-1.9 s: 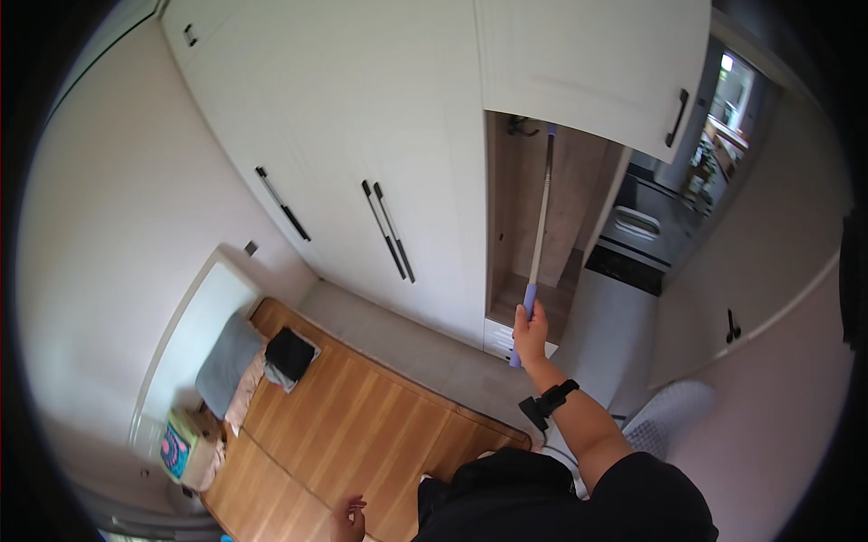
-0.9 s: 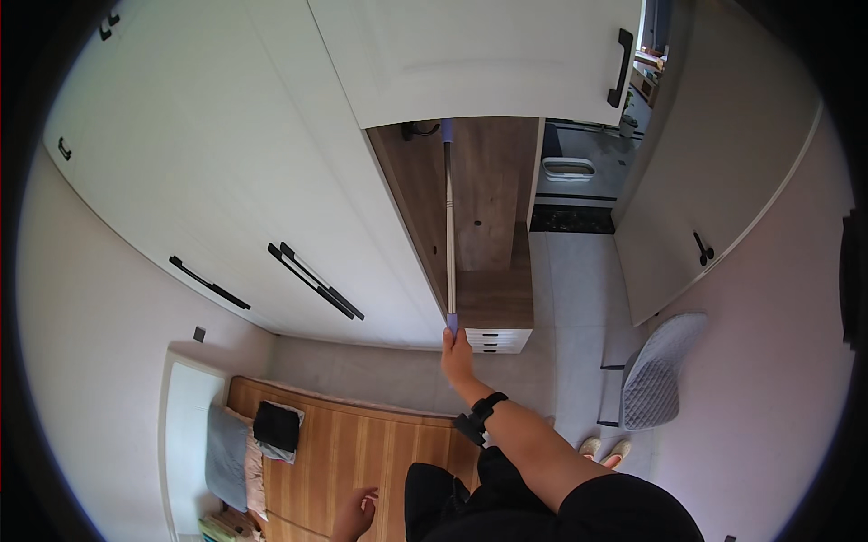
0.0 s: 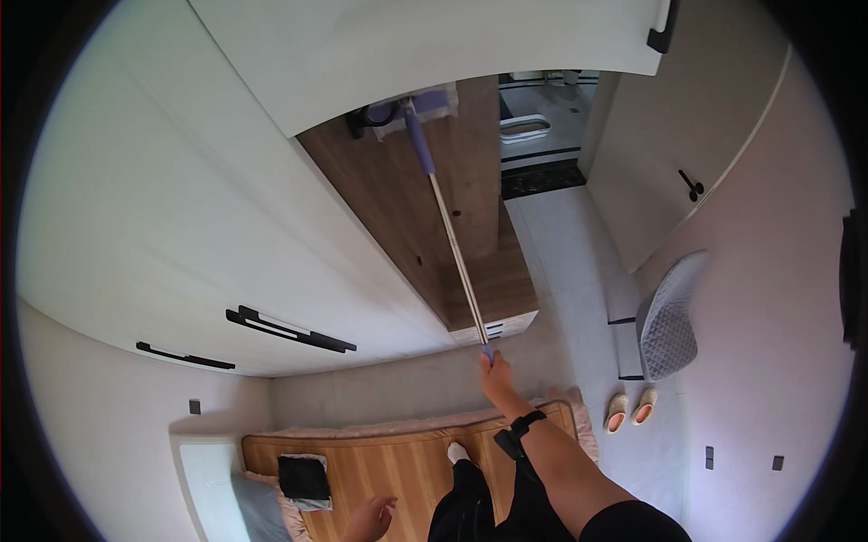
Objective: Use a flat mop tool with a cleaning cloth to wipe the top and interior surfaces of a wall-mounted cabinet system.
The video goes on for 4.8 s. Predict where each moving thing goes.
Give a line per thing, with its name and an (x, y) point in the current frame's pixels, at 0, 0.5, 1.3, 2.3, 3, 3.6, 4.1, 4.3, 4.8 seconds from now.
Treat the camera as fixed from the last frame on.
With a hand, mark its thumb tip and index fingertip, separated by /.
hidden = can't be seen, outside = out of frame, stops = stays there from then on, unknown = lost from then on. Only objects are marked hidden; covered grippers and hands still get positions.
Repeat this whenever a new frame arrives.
purple flat mop with white cloth: (449, 228) (466, 276) (502, 239) (513, 214) (519, 285) (516, 287) (517, 287) (521, 285) (502, 252)
left hand: (387, 512)/(393, 500) (369, 505)/(378, 493) (379, 500)/(385, 490) (366, 491)/(374, 482) (359, 429)/(363, 415) (399, 257)/(369, 239) (374, 246)/(382, 242) (369, 246)/(378, 247) (376, 258)/(382, 256)
right hand: (482, 355)/(488, 360) (497, 381)/(504, 387) (524, 374)/(530, 381) (532, 339)/(535, 344) (549, 382)/(554, 391) (554, 387)/(560, 395) (565, 380)/(572, 385) (572, 377)/(580, 383) (542, 373)/(546, 382)

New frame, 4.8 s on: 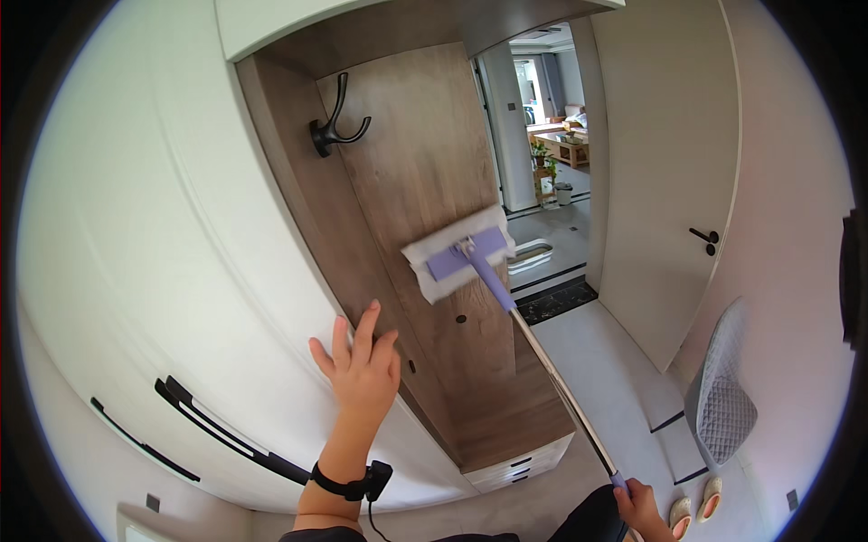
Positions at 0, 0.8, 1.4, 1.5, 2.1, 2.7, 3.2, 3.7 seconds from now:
purple flat mop with white cloth: (542, 355) (495, 356) (498, 404) (498, 403) (530, 378) (542, 403) (533, 408) (528, 415)
left hand: (381, 345)/(390, 342) (516, 379)/(514, 373) (517, 422)/(515, 425) (518, 421)/(516, 424) (547, 396)/(542, 395) (559, 416)/(553, 418) (552, 425)/(547, 427) (544, 427)/(540, 432)
right hand: (616, 492)/(622, 501) (565, 501)/(576, 506) (557, 533)/(567, 540) (560, 530)/(569, 533) (571, 513)/(577, 523) (585, 526)/(585, 541) (583, 534)/outside (578, 531)/(584, 537)

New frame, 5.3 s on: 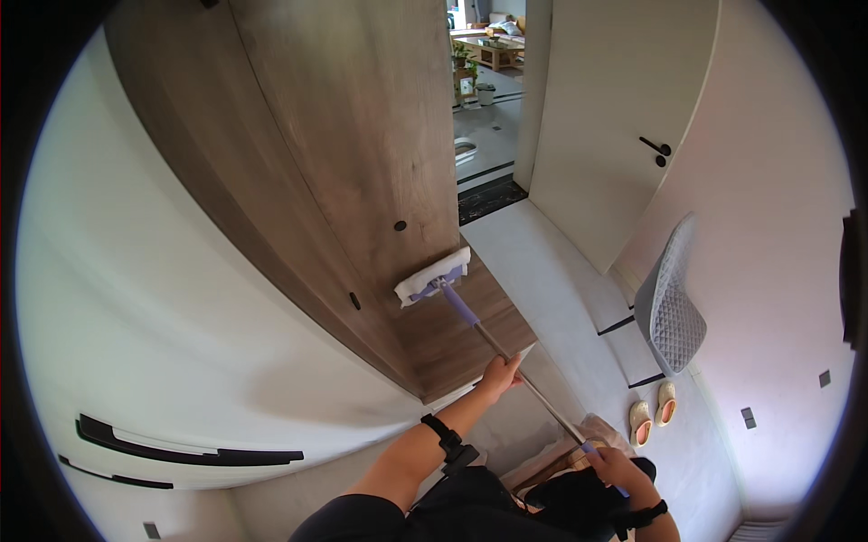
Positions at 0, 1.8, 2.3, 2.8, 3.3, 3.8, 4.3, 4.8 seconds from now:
purple flat mop with white cloth: (502, 352) (682, 251) (704, 238) (720, 248) (735, 254) (703, 250) (658, 257) (588, 223)
left hand: (520, 353)/(523, 369) (677, 239)/(675, 246) (700, 228)/(697, 235) (716, 241)/(714, 247) (739, 251)/(735, 258) (710, 247)/(706, 250) (667, 255)/(659, 256) (638, 296)/(619, 301)
right hand: (587, 456)/(592, 468) (708, 350)/(705, 356) (727, 329)/(725, 338) (755, 324)/(753, 328) (776, 306)/(774, 311) (744, 271)/(740, 273) (711, 282)/(710, 287) (650, 248)/(650, 244)

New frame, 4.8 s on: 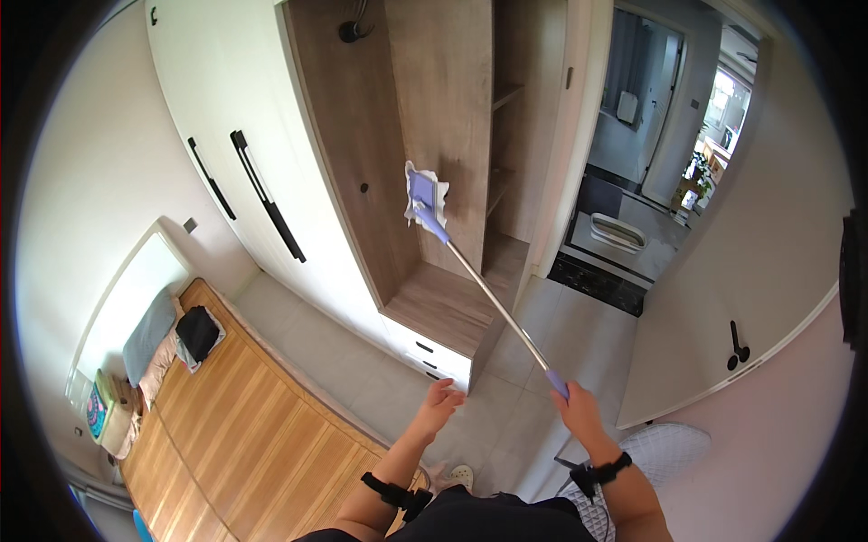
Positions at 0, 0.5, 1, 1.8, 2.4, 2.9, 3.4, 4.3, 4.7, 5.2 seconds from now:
purple flat mop with white cloth: (481, 283) (475, 242) (504, 253) (507, 293) (491, 294) (531, 334) (478, 314) (530, 338) (526, 342) (521, 328)
left hand: (459, 394)/(452, 383) (439, 373)/(424, 362) (492, 336)/(478, 327) (534, 306)/(535, 316) (515, 303)/(519, 319) (557, 351)/(552, 370) (503, 326)/(501, 343) (557, 357)/(552, 365) (554, 351)/(549, 362) (503, 354)/(505, 357)
right hand: (555, 395)/(568, 398) (545, 331)/(556, 336) (600, 332)/(607, 334) (585, 371)/(594, 371) (565, 362)/(577, 368) (593, 413)/(606, 420) (539, 380)/(552, 389) (598, 414)/(608, 415) (611, 398)/(619, 394) (605, 369)/(612, 365)

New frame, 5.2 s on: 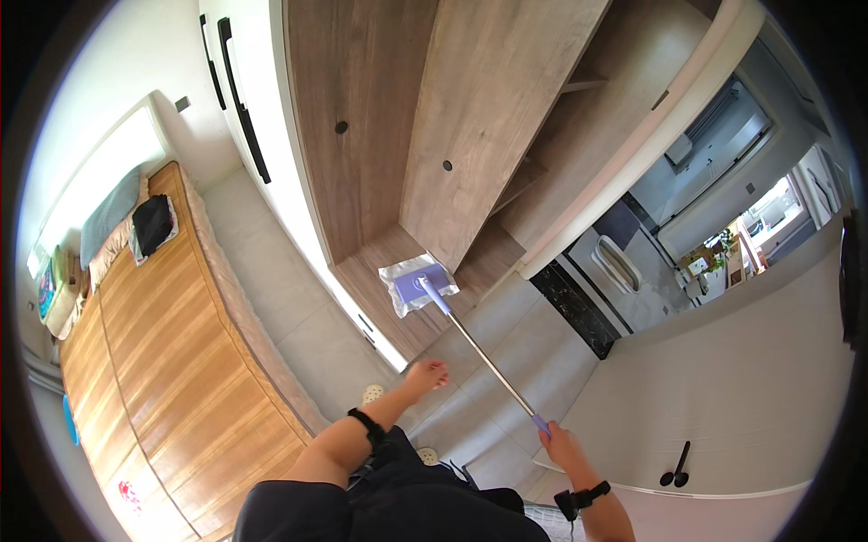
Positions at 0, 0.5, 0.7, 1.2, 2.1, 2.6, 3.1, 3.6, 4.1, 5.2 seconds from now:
purple flat mop with white cloth: (475, 347) (451, 287) (458, 299) (514, 374) (433, 345) (492, 422) (499, 361) (503, 357) (513, 348) (486, 271)
left hand: (444, 366)/(445, 368) (324, 350)/(326, 352) (324, 356)/(326, 358) (337, 363)/(339, 362) (328, 370)/(331, 369) (345, 381)/(348, 378) (347, 374)/(350, 372) (341, 346)/(342, 345) (370, 310)/(371, 307) (365, 396)/(364, 395)
right hand: (542, 433)/(551, 431) (532, 352)/(542, 352) (539, 367)/(549, 367) (594, 445)/(601, 445) (514, 420)/(526, 420) (554, 499)/(564, 500) (541, 450)/(548, 457) (538, 445)/(545, 453) (549, 441)/(555, 448) (535, 321)/(539, 321)

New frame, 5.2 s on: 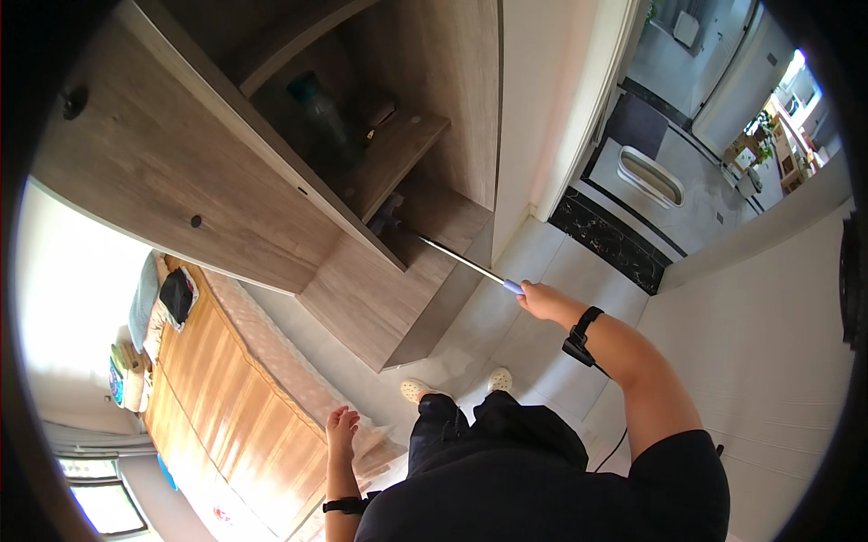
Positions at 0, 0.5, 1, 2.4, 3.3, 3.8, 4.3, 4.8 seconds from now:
purple flat mop with white cloth: (448, 252) (526, 275) (475, 217) (513, 267) (458, 245) (453, 243) (470, 256) (469, 258)
left hand: (347, 410)/(348, 408) (355, 397)/(355, 393) (351, 391)/(351, 386) (404, 380)/(402, 373) (385, 341)/(385, 334) (431, 384)/(426, 377) (445, 398)/(438, 393) (439, 390)/(432, 386)
right hand: (521, 296)/(528, 293) (629, 336)/(637, 332) (558, 264)/(569, 263) (595, 339)/(604, 338) (553, 306)/(554, 312) (526, 276)/(523, 273) (571, 288)/(569, 284) (576, 293)/(573, 289)

